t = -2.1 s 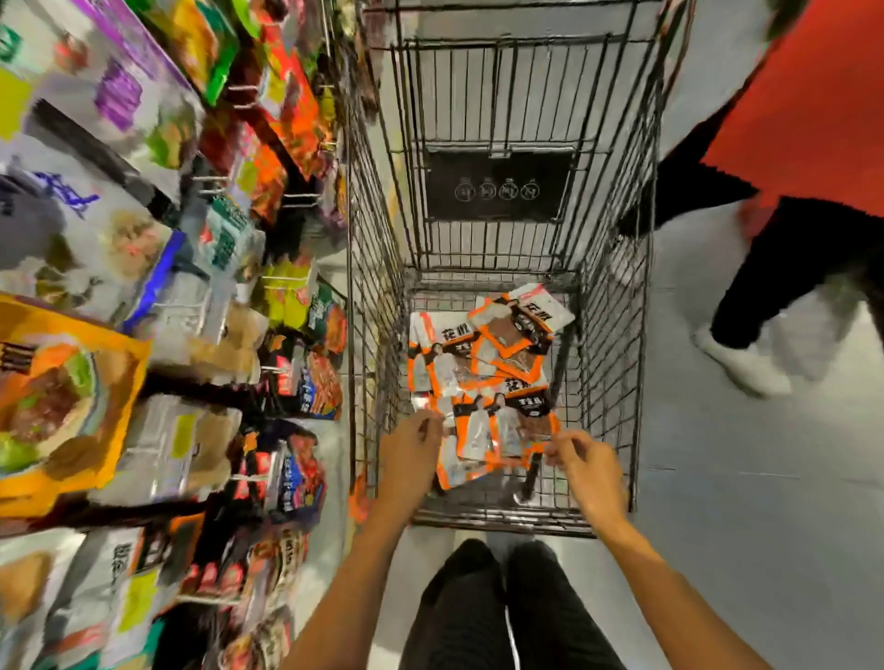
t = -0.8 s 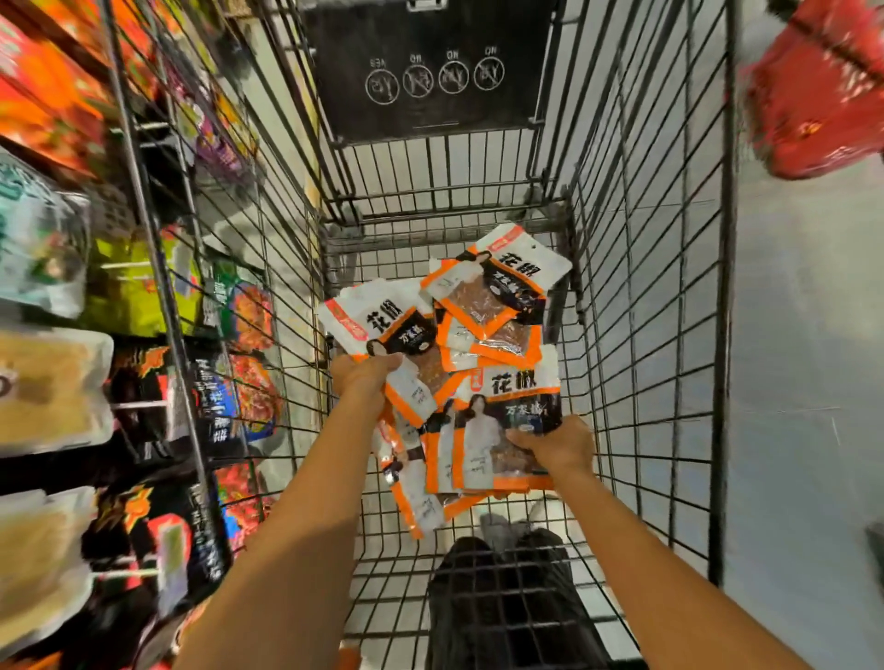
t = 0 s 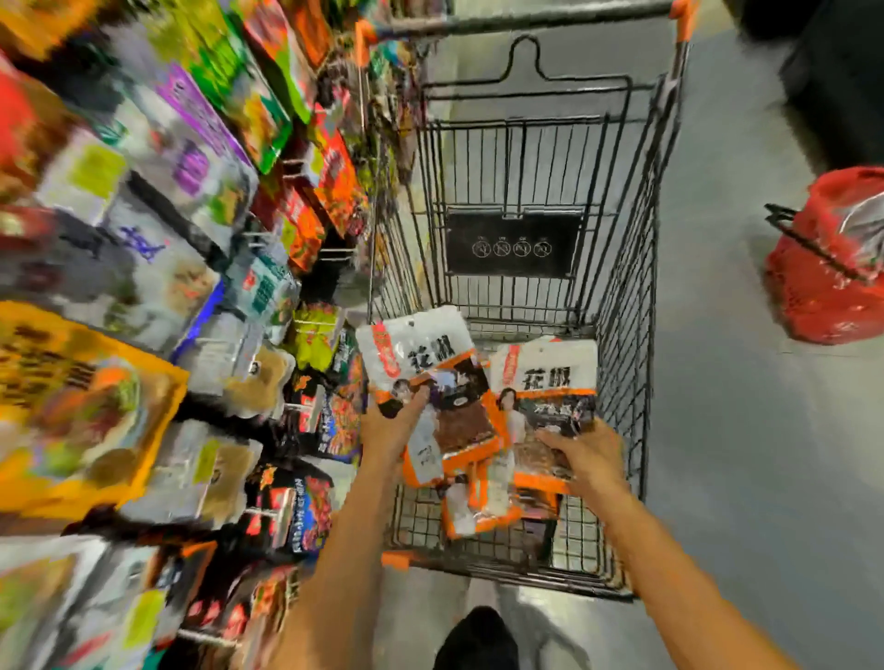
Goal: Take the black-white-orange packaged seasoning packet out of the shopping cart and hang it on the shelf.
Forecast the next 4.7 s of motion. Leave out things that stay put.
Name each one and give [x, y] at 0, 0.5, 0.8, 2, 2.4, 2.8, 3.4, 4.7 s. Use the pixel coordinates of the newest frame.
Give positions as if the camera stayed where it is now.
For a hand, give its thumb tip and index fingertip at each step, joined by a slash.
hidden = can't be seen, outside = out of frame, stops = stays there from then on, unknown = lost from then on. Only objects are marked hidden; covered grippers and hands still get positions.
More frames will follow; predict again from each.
black-white-orange seasoning packet: [544, 412] [338, 485] hidden hidden hidden hidden hidden hidden
black-white-orange seasoning packet: [434, 394] outside hidden hidden hidden hidden hidden hidden
left hand: [425, 391]/[412, 387] outside unknown
right hand: [538, 441]/[554, 426] [371, 481]/[385, 457] outside unknown

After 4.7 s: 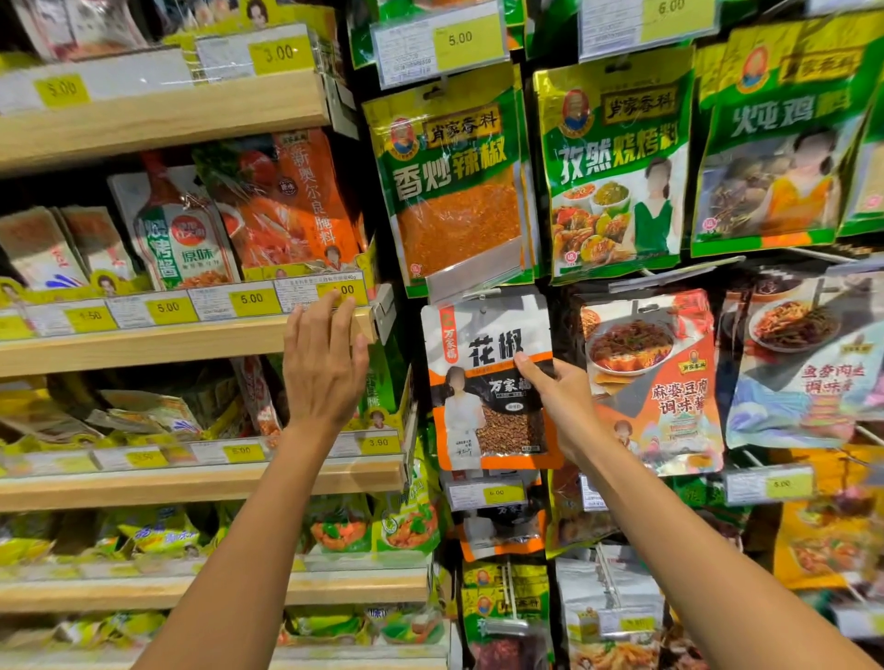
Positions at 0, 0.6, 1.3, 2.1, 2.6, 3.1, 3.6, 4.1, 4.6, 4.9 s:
black-white-orange seasoning packet: [492, 380] [482, 353] [497, 345] stops
left hand: [352, 325]/[342, 295] [354, 329]/[343, 298] outside outside outside outside outside outside outside outside
right hand: [517, 354]/[510, 371] [516, 352]/[541, 348] outside outside outside outside outside outside outside outside

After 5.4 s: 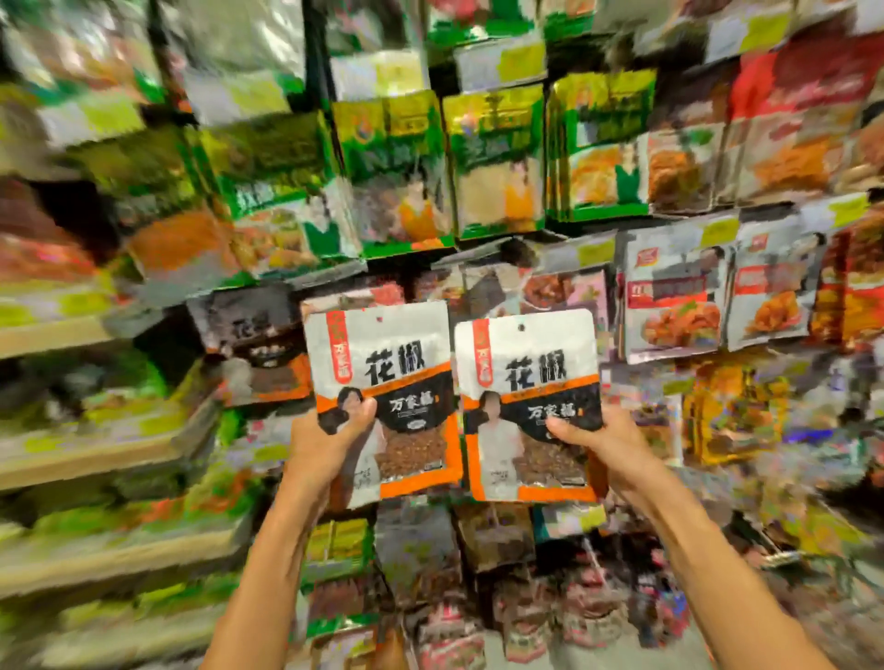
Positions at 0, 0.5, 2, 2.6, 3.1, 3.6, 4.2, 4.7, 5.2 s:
black-white-orange seasoning packet: [532, 406] [261, 411] [220, 341] [220, 341] hidden hidden hidden hidden hidden
black-white-orange seasoning packet: [387, 402] [69, 437] [103, 396] [178, 390] [199, 367] [217, 352] [197, 346] hidden hidden
left hand: [371, 399]/[347, 431] [77, 428]/[43, 468] [120, 395]/[95, 427] [64, 327]/[55, 307] [80, 331]/[71, 309] [78, 332]/[72, 308] [179, 393]/[184, 368] [508, 641]/[523, 656] outside
right hand: [547, 426]/[545, 419] [267, 426]/[276, 420] [184, 372]/[196, 374] [233, 372]/[236, 380] [249, 347]/[256, 354] [265, 333]/[267, 344] [308, 418]/[314, 415] outside outside

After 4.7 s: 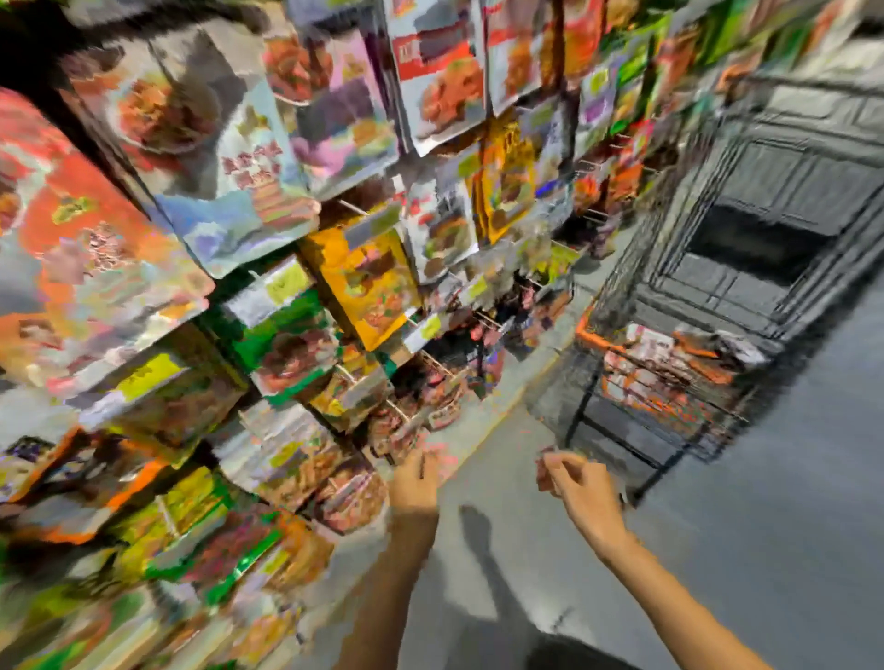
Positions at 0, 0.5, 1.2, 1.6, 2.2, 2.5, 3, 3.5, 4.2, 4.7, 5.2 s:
black-white-orange seasoning packet: hidden [656, 386] [656, 386] [654, 385] [647, 388] [653, 393] [662, 385] [692, 357] [697, 236] [486, 166] [16, 350]
black-white-orange seasoning packet: hidden [622, 385] [622, 385] [622, 377] [618, 385] [617, 380] [614, 381] [624, 345] [609, 221] [350, 183] outside
left hand: [426, 458]/[442, 459] [608, 381]/[618, 388] [654, 318]/[655, 324] [620, 366]/[614, 368] [617, 377]/[616, 376] [622, 372]/[614, 377] [626, 372]/[618, 379] [626, 338]/[619, 341] [601, 229]/[593, 231] [337, 183]/[323, 232] outside
right hand: [544, 460]/[534, 479] [715, 425]/[697, 425] [718, 356]/[711, 359] [667, 386]/[672, 396] [658, 387]/[673, 400] [668, 397]/[681, 405] [666, 382]/[669, 391] [695, 359]/[700, 362] [708, 248]/[732, 246] [529, 167]/[499, 174] [38, 375]/[72, 356]

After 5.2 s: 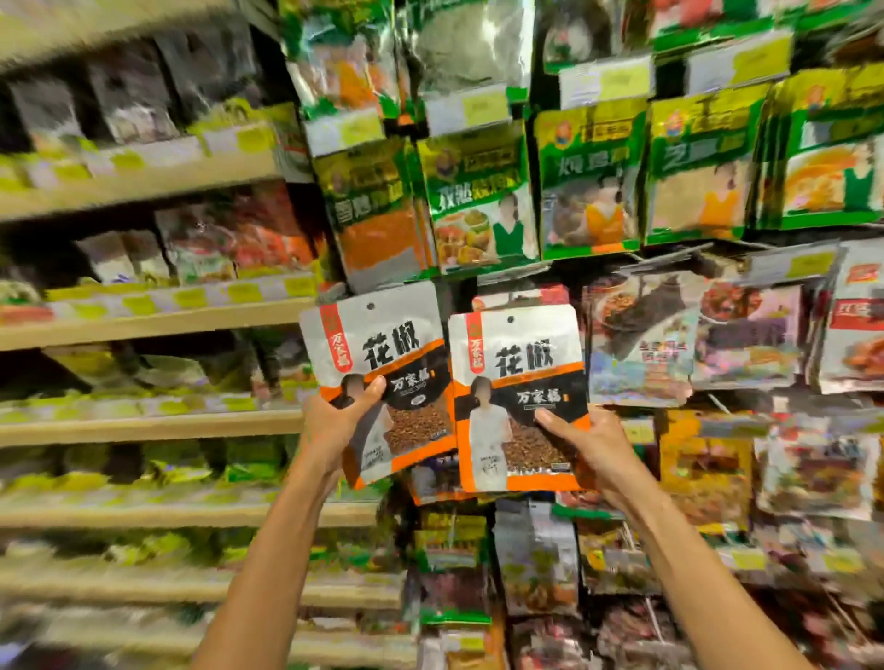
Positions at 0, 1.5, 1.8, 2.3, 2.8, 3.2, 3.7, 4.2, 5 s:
black-white-orange seasoning packet: [521, 398] [413, 352] [416, 347] [419, 337] [419, 337] hidden hidden hidden hidden
black-white-orange seasoning packet: [383, 383] [294, 349] [299, 350] [340, 370] [391, 375] [399, 358] [404, 350] [409, 352] [403, 334]
left hand: [384, 375]/[363, 396] [291, 346]/[277, 328] [298, 346]/[286, 331] [343, 370]/[339, 366] [295, 320]/[294, 313] [292, 312]/[287, 295] [293, 309]/[289, 291] [294, 309]/[289, 291] [306, 318]/[301, 297]
right hand: [536, 416]/[534, 412] [419, 363]/[424, 364] [419, 353]/[426, 355] [416, 357]/[430, 346] [411, 340]/[411, 349] [418, 325]/[418, 333] [420, 317]/[423, 334] [424, 313]/[429, 326] [434, 333]/[457, 326]

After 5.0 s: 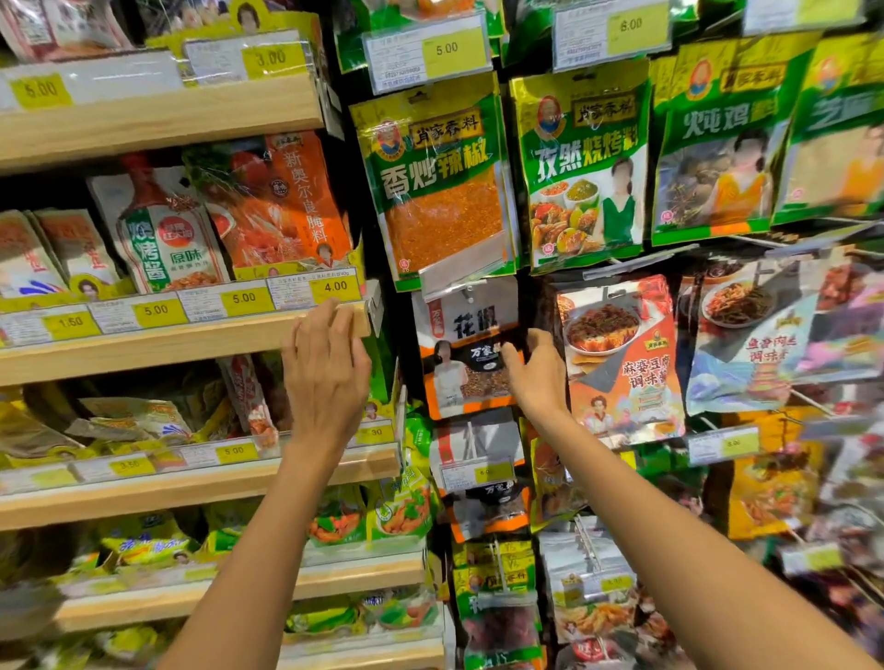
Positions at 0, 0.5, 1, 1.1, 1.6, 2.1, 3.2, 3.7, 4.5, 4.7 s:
black-white-orange seasoning packet: [470, 345] [492, 346] hidden hidden hidden hidden hidden hidden hidden hidden
left hand: [352, 334]/[342, 305] [663, 525]/[681, 531] outside outside outside outside outside outside outside outside
right hand: [508, 342]/[529, 331] [844, 591]/[821, 600] outside outside outside outside outside outside outside outside

